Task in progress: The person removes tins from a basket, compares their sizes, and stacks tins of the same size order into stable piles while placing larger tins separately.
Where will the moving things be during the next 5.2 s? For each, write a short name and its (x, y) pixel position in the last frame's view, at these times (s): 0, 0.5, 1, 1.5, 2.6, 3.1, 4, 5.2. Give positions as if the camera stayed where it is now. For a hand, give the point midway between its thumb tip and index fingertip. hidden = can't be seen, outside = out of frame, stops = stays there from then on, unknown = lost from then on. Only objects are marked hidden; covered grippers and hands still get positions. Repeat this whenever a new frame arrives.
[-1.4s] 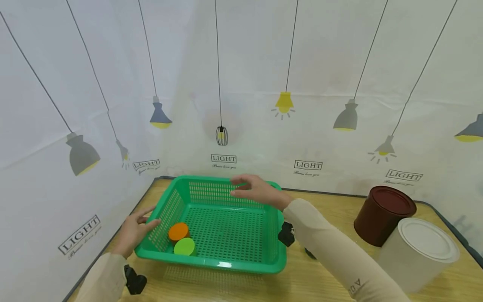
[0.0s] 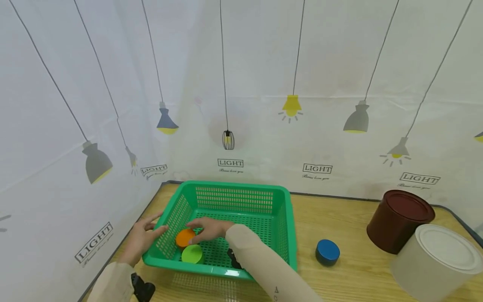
small orange tin: (186, 239) (185, 240) (186, 245) (187, 250) (188, 254) (190, 252) (217, 213) (332, 235)
right hand: (191, 230) (188, 232) (191, 237) (192, 241) (191, 249) (194, 248) (218, 212) (326, 228)

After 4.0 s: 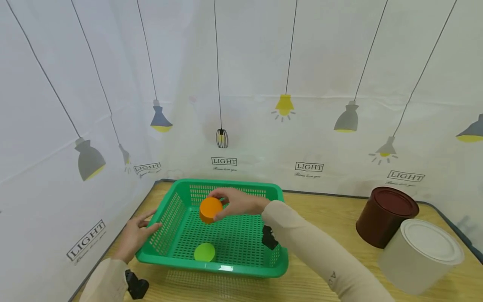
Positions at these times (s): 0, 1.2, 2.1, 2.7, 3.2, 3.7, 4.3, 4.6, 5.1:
small orange tin: (211, 210) (322, 231) (322, 238) stops
small lime green tin: (205, 253) (205, 253) (205, 253) (205, 253) (205, 253) (205, 253) (205, 244) stops
right hand: (212, 209) (317, 224) (319, 218) (268, 200) (214, 205) (205, 222) (206, 247) stops

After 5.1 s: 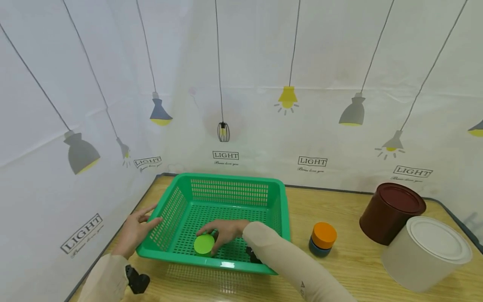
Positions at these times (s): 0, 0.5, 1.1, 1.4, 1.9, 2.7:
small lime green tin: (205, 245) (205, 240) (212, 216) (236, 213) (301, 207) hidden
right hand: (206, 239) (207, 235) (213, 214) (236, 208) (296, 202) unknown

